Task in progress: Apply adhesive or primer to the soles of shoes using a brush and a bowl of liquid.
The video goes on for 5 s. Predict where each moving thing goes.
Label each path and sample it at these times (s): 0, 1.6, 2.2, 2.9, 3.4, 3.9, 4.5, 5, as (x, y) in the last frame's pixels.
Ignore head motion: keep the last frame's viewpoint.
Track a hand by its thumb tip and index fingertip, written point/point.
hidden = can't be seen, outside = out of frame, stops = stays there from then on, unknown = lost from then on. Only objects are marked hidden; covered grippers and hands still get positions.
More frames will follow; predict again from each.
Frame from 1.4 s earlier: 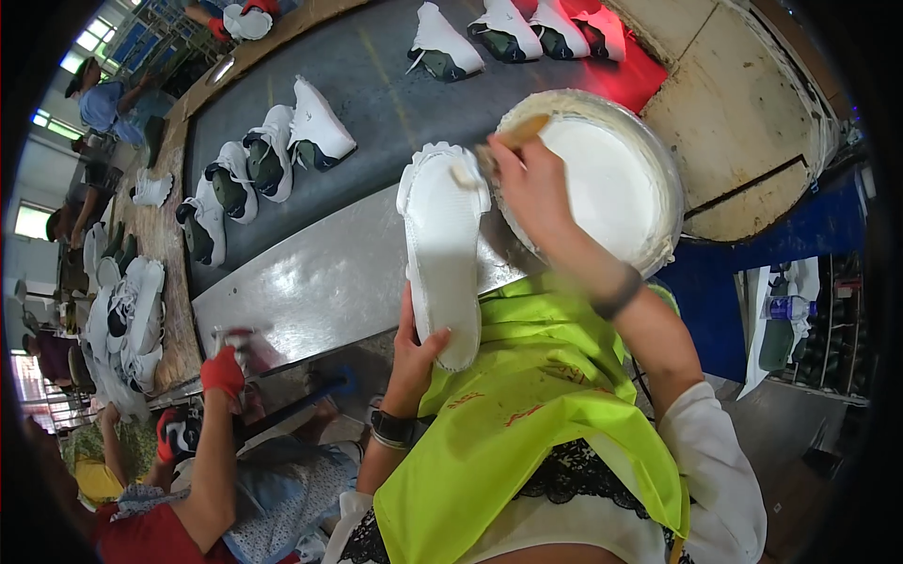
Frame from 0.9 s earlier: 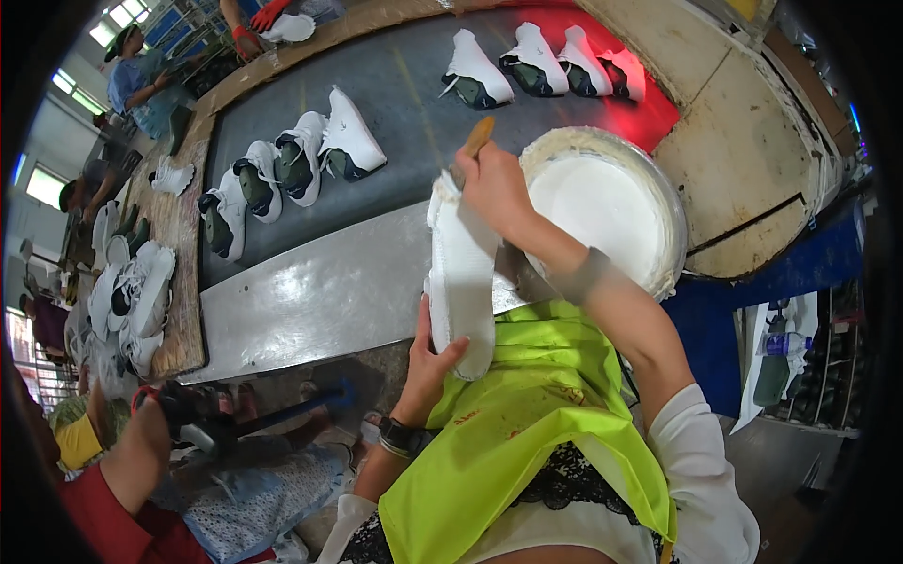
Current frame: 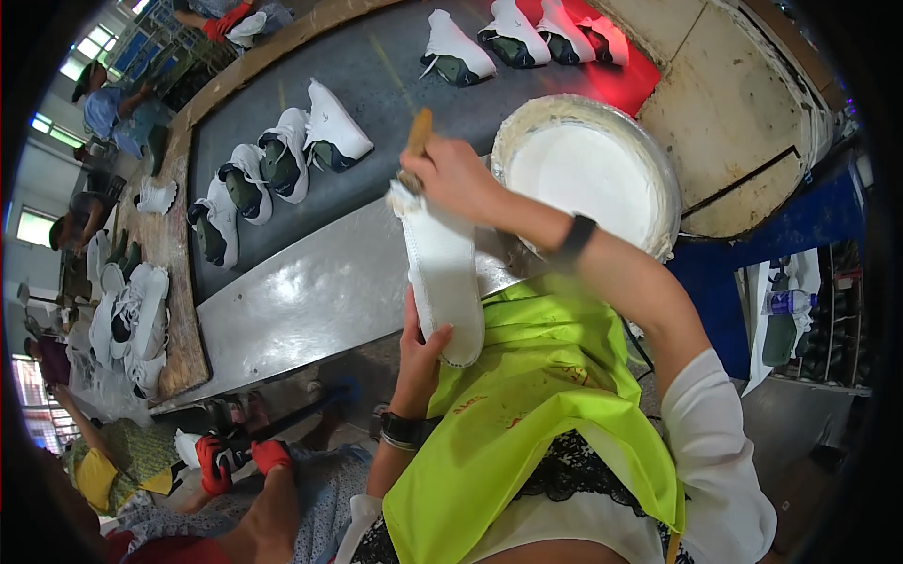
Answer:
wooden-handled glue brush: (413, 155) (576, 145) (577, 175) (535, 157) (515, 174) (501, 229) (484, 233) (412, 165)
white shoe on green last: (440, 271) (412, 53) stops
white shoe on green last: (334, 128) (335, 121) (420, 283) (445, 269) (438, 275) (431, 277) (427, 281) (429, 292)
left hand: (449, 329)/(421, 286) (360, 156)/(322, 135) (419, 348)/(414, 313) (451, 341)/(419, 293) (447, 344)/(416, 296) (442, 345)/(411, 294) (439, 345)/(407, 295) (447, 342)/(416, 292)
right hand: (415, 158)/(424, 160) (584, 142)/(570, 142) (576, 175)/(572, 173) (535, 155)/(528, 152) (505, 176)/(511, 181) (494, 232)/(494, 230) (485, 227)/(482, 220) (402, 173)/(419, 177)

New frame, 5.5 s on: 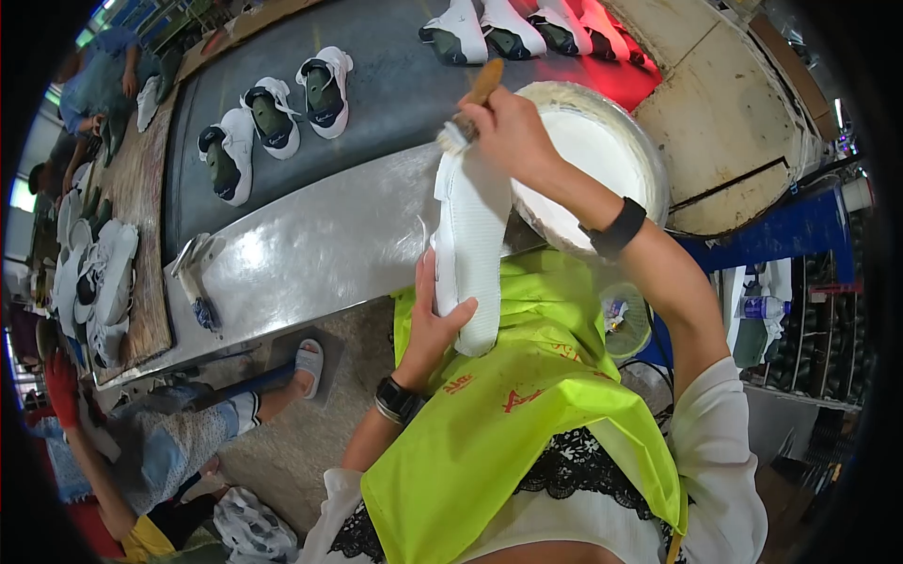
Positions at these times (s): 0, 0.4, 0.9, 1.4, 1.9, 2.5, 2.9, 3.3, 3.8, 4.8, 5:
wooden-handled glue brush: (470, 107) (502, 233) (536, 173) (576, 151) (599, 153) (585, 173) (554, 161) (551, 134) (429, 119) (431, 163) (384, 99)
white shoe on green last: (470, 247) (455, 243) (419, 183) (405, 41) (415, 36) stops
white shoe on green last: (325, 92) (325, 92) (325, 92) (325, 92) (334, 80) (339, 211) (346, 205) (394, 207) (407, 213) (376, 210) (380, 218)
left hand: (471, 303)/(434, 253) (462, 311)/(428, 257) (412, 243)/(400, 207) (432, 42)/(391, 35) (348, 92)/(312, 95) (334, 265)/(294, 239) (341, 265)/(290, 229) (394, 282)/(381, 249) (414, 287)/(385, 245) (388, 282)/(376, 245) (394, 279)/(377, 245)
right hand: (466, 112)/(470, 112) (504, 233)/(493, 231) (539, 173)/(533, 167) (582, 149)/(572, 146) (607, 150)/(594, 146) (582, 167)/(578, 165) (550, 159)/(556, 165) (546, 133)/(543, 131) (420, 120)/(419, 125) (426, 159)/(432, 163) (376, 94)/(393, 106)

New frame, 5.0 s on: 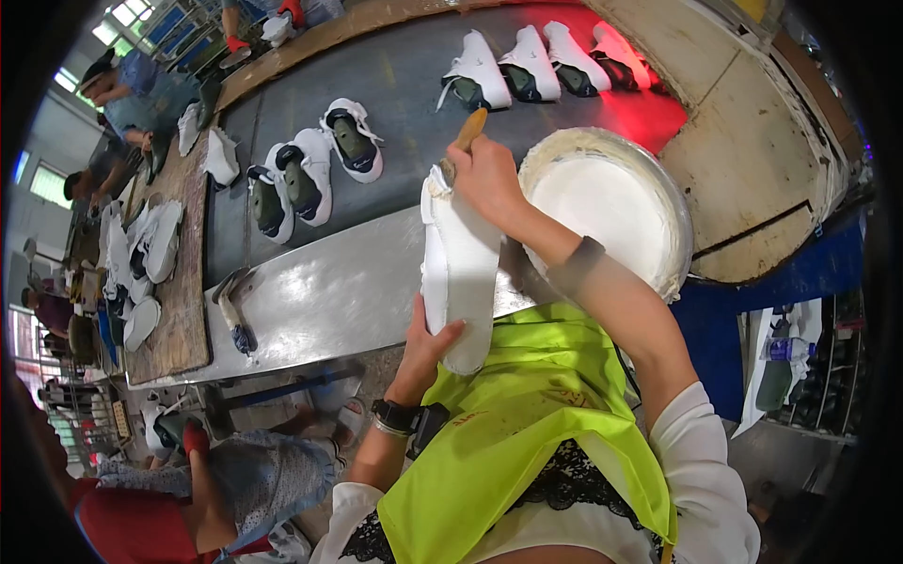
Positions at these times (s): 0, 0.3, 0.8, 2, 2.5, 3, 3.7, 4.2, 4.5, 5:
wooden-handled glue brush: (457, 151) (438, 181) (435, 150) (571, 185) (587, 210) (588, 241) (612, 223) (560, 176) (503, 160) (557, 220)
white shoe on green last: (460, 271) (448, 276) (447, 276) (417, 48) (506, 65) stops
white shoe on green last: (353, 140) (353, 140) (353, 140) (353, 140) (339, 139) (385, 228) (418, 285) (470, 276) (491, 285) (491, 277)
left hand: (462, 323)/(443, 288) (457, 325)/(443, 288) (455, 322)/(440, 286) (450, 92)/(397, 95) (365, 139)/(355, 151) (319, 277)/(324, 264) (411, 329)/(363, 276) (473, 331)/(460, 304) (493, 332)/(466, 298) (494, 330)/(463, 296)
right hand: (450, 146)/(465, 157) (433, 181)/(445, 185) (425, 159)/(439, 158) (577, 187)/(565, 181) (594, 207)/(578, 205) (584, 242)/(567, 237) (607, 218)/(611, 224) (564, 171)/(554, 170) (498, 160)/(498, 166) (556, 207)/(557, 214)

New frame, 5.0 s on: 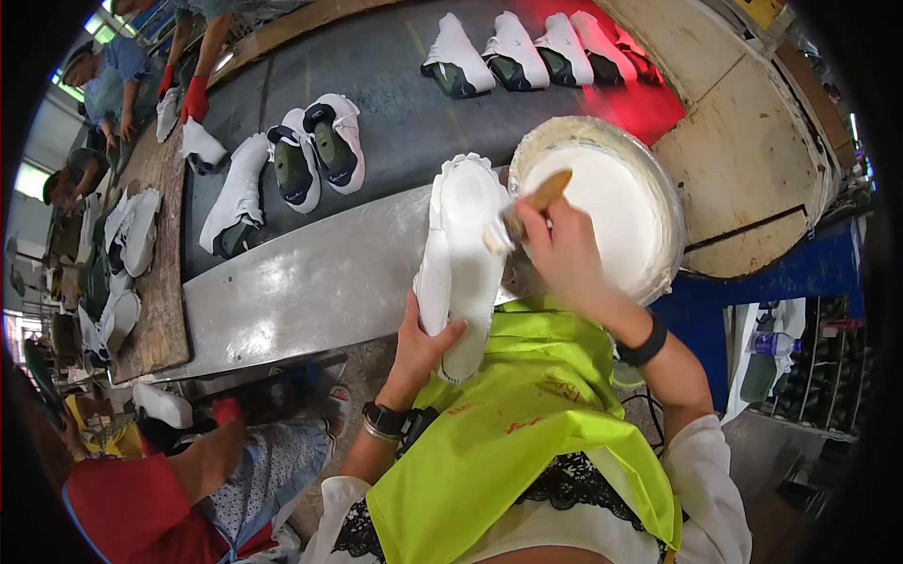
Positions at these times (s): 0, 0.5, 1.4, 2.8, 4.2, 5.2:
wooden-handled glue brush: (525, 211) (465, 178) (493, 144) (541, 187) (611, 222) (622, 254)
white shoe on green last: (460, 268) (460, 281) (427, 269) (397, 197) (417, 54) (417, 54)
white shoe on green last: (334, 142) (334, 142) (334, 142) (334, 142) (368, 149) (355, 266)
left hand: (463, 322)/(434, 285) (467, 322)/(433, 284) (421, 330)/(418, 299) (386, 251)/(393, 236) (344, 151)/(358, 153) (309, 292)/(343, 249)
right hand: (524, 199)/(527, 205) (463, 184)/(467, 181) (487, 142)/(491, 152) (541, 187)/(537, 179) (614, 217)/(597, 206) (631, 246)/(614, 232)

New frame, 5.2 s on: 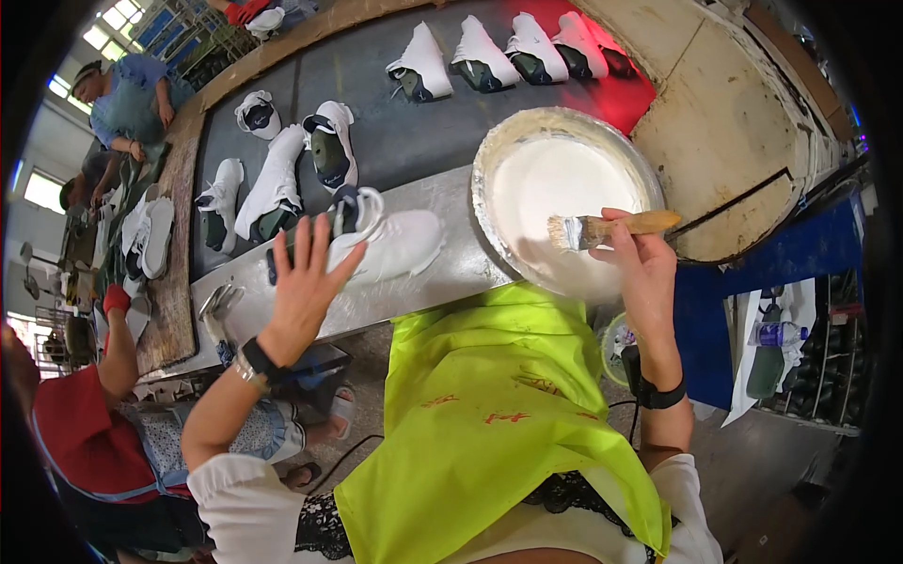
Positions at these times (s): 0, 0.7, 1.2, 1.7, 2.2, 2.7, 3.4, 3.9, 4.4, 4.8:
wooden-handled glue brush: (611, 227) (577, 176) (445, 169) (488, 187) (430, 195) (449, 224) (441, 164) (420, 186) (440, 162) (426, 148)
white shoe on green last: (370, 245) (418, 256) (425, 262) (429, 263) (425, 269) (419, 267) (380, 274) (375, 274) (384, 281) (387, 289)
left hand: (327, 275)/(359, 233) (423, 319)/(420, 292) (431, 320)/(416, 285) (432, 322)/(411, 283) (439, 321)/(411, 279) (427, 322)/(407, 281) (377, 337)/(389, 315) (370, 336)/(382, 317) (367, 353)/(391, 335) (378, 360)/(396, 340)
right hand: (618, 218)/(603, 208) (571, 176)/(569, 179) (435, 168)/(436, 169) (475, 184)/(485, 193) (420, 192)/(433, 200) (442, 221)/(448, 222) (442, 162)/(438, 160) (422, 196)/(416, 190) (443, 158)/(440, 154) (425, 148)/(424, 139)

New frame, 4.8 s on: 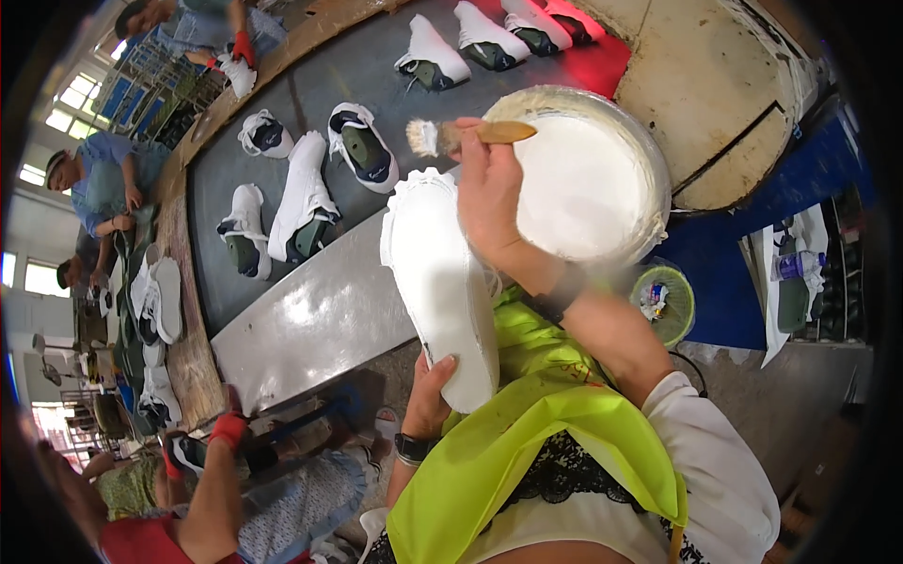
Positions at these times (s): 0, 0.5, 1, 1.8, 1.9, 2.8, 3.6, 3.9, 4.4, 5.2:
wooden-handled glue brush: (468, 135) (480, 222) (459, 193) (495, 205) (531, 161) (602, 145) (611, 156) (600, 162) (593, 186) (612, 230)
white shoe on green last: (442, 288) (428, 296) (428, 294) (409, 248) (384, 170) (395, 64) stops
white shoe on green last: (363, 147) (363, 147) (363, 147) (363, 147) (364, 144) (374, 130) (277, 174) (299, 187) (333, 288) (370, 294)
left hand: (449, 360)/(458, 337) (437, 357)/(448, 333) (439, 356)/(445, 331) (410, 302)/(401, 274) (386, 216)/(378, 194) (389, 120)/(349, 122) (265, 169)/(270, 175) (274, 207)/(288, 204) (344, 313)/(316, 313) (339, 334)/(321, 287)
right hand: (470, 135)/(463, 128) (475, 217)/(468, 209) (456, 200)/(448, 195) (497, 196)/(494, 193) (527, 160)/(520, 157) (608, 142)/(596, 142) (616, 150)/(603, 151) (610, 157)/(595, 154) (608, 177)/(588, 175) (623, 223)/(603, 218)

